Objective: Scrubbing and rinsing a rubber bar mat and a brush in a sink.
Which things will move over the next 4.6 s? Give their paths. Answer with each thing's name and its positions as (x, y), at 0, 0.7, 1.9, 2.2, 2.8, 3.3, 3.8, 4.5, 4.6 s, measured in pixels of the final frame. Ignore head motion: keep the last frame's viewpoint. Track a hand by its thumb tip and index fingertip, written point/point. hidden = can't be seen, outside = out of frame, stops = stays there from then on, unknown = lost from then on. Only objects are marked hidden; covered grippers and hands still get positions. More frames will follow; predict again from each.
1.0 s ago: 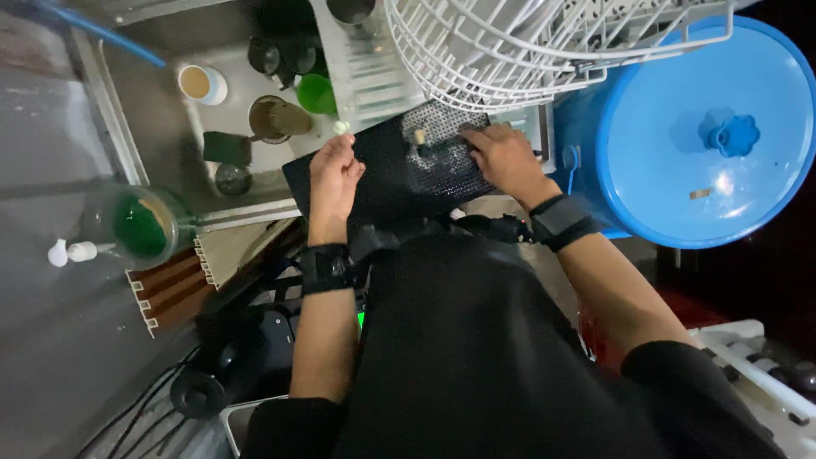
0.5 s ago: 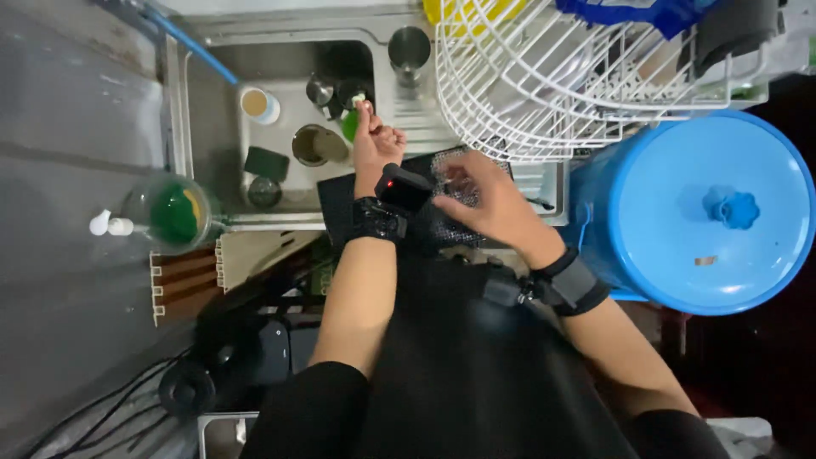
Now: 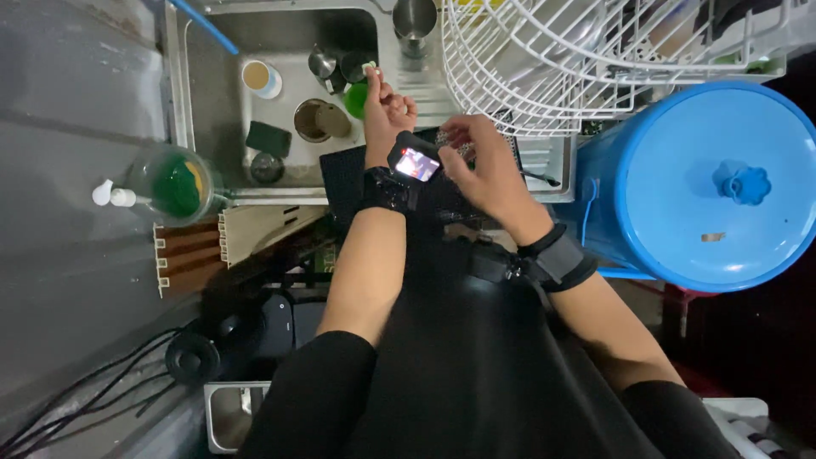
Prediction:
small black-handled brush: (533, 176) (533, 176) (533, 176) (533, 176) (533, 176) (533, 176) (500, 159) (510, 150) (508, 151)
small pale yellow scrap: (370, 68) (371, 77) (379, 83) (383, 85) (379, 83) (380, 87) (385, 99) (242, 219) (311, 164)
left hand: (365, 70)/(377, 76) (367, 79)/(379, 84) (374, 86)/(386, 94) (379, 84)/(391, 91) (375, 82)/(389, 88) (375, 86)/(391, 91) (383, 102)/(391, 104) (300, 218)/(288, 213) (346, 176)/(340, 161)
right hand: (442, 156)/(449, 129) (444, 155)/(444, 137) (458, 147)/(460, 133) (449, 163)/(452, 136) (441, 166)/(443, 132) (471, 150)/(466, 136) (515, 172)/(521, 161) (531, 180)/(516, 150) (529, 181)/(514, 152)

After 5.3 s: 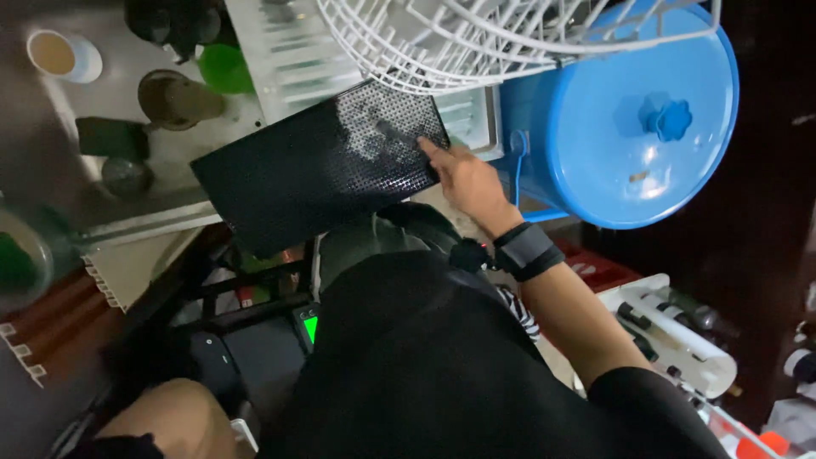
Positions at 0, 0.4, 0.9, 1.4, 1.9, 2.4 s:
small black-handled brush: (414, 143) (392, 143) (368, 133) (385, 139) (384, 141) (355, 139)
left hand: (317, 266)/(317, 213) (278, 218)/(279, 187) (268, 224)/(273, 189) (287, 261)/(299, 181) (320, 215)/(289, 144) (322, 210)/(293, 141)
right hand: (437, 169)/(419, 144) (418, 165)/(401, 144) (399, 158)/(378, 136) (412, 161)/(394, 138) (413, 162)/(394, 139) (386, 162)/(360, 134)

